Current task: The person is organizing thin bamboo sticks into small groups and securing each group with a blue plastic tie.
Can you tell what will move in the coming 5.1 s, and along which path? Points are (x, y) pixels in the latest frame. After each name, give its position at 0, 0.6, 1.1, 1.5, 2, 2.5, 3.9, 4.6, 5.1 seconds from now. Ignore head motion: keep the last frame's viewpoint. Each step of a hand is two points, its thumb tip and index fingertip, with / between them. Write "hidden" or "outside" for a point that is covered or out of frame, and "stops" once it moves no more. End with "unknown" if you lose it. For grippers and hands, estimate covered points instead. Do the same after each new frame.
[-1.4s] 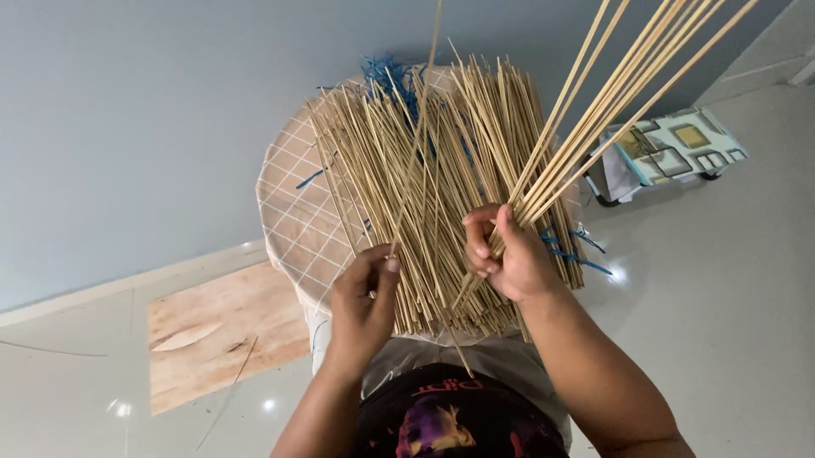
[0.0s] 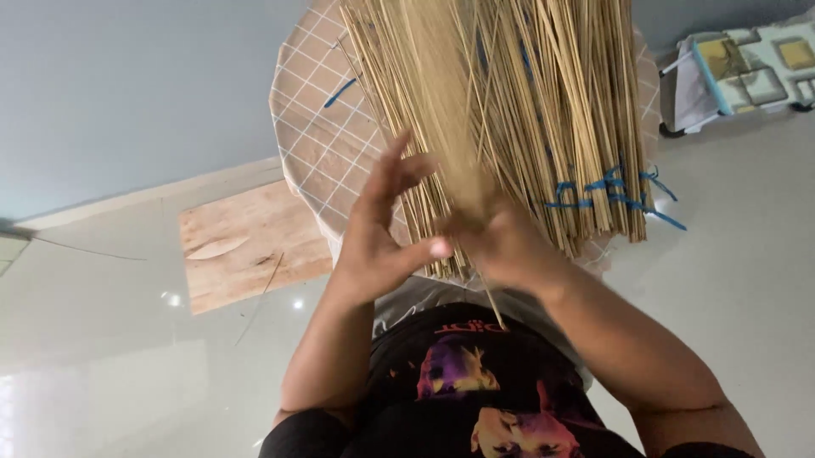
bundle of thin bamboo sticks: (443, 108) (157, 86) (200, 179) (198, 145) (183, 177) (185, 155) (203, 101) (297, 97) (292, 93)
single thin bamboo stick: (448, 197) (448, 197) (448, 197) (448, 197) (448, 197) (448, 197) (448, 197) (448, 197) (384, 118)
single thin bamboo stick: hidden hidden hidden hidden hidden hidden (604, 414) (598, 394) (589, 400)
left hand: (448, 240)/(412, 141) (287, 110)/(310, 156) (295, 188)/(338, 228) (358, 195)/(384, 232) (380, 211)/(380, 247) (363, 195)/(370, 239) (420, 218)/(423, 233) (424, 217)/(425, 237) (434, 232)/(446, 248)
right hand: (442, 210)/(445, 201) (509, 232)/(540, 167) (418, 268)/(414, 221) (430, 258)/(434, 258) (439, 266)/(429, 280) (467, 222)/(457, 218) (465, 336)/(479, 323) (511, 334)/(474, 325) (457, 331)/(435, 329)

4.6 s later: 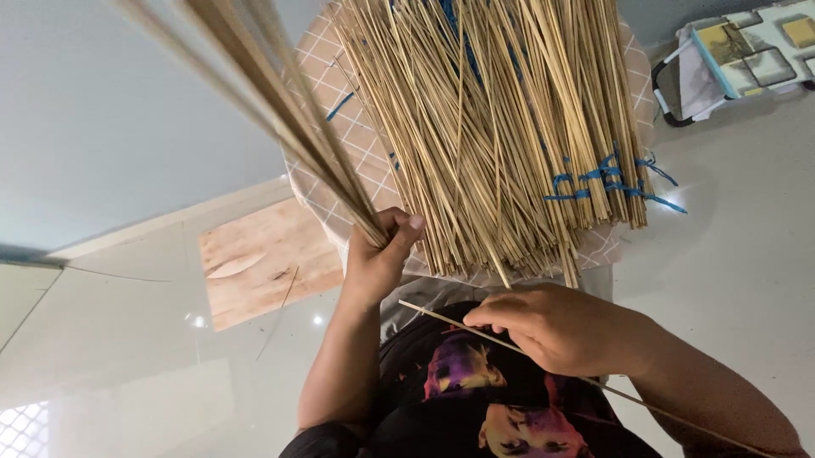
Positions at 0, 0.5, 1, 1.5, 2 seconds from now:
bundle of thin bamboo sticks: (287, 114) (281, 111) (174, 205) (184, 148) (275, 122)
single thin bamboo stick: (448, 172) (369, 129) (204, 130) (244, 126) (354, 123)
single thin bamboo stick: (599, 385) (591, 392) (550, 392) (614, 211) (377, 135)
left hand: (417, 221)/(420, 240) (428, 235)/(440, 251) (332, 187)/(356, 209) (330, 174)/(337, 176) (421, 233)/(394, 198)
right hand: (511, 331)/(473, 325) (457, 331)/(435, 331) (502, 361)/(481, 374) (523, 270)/(509, 277) (383, 191)/(373, 189)

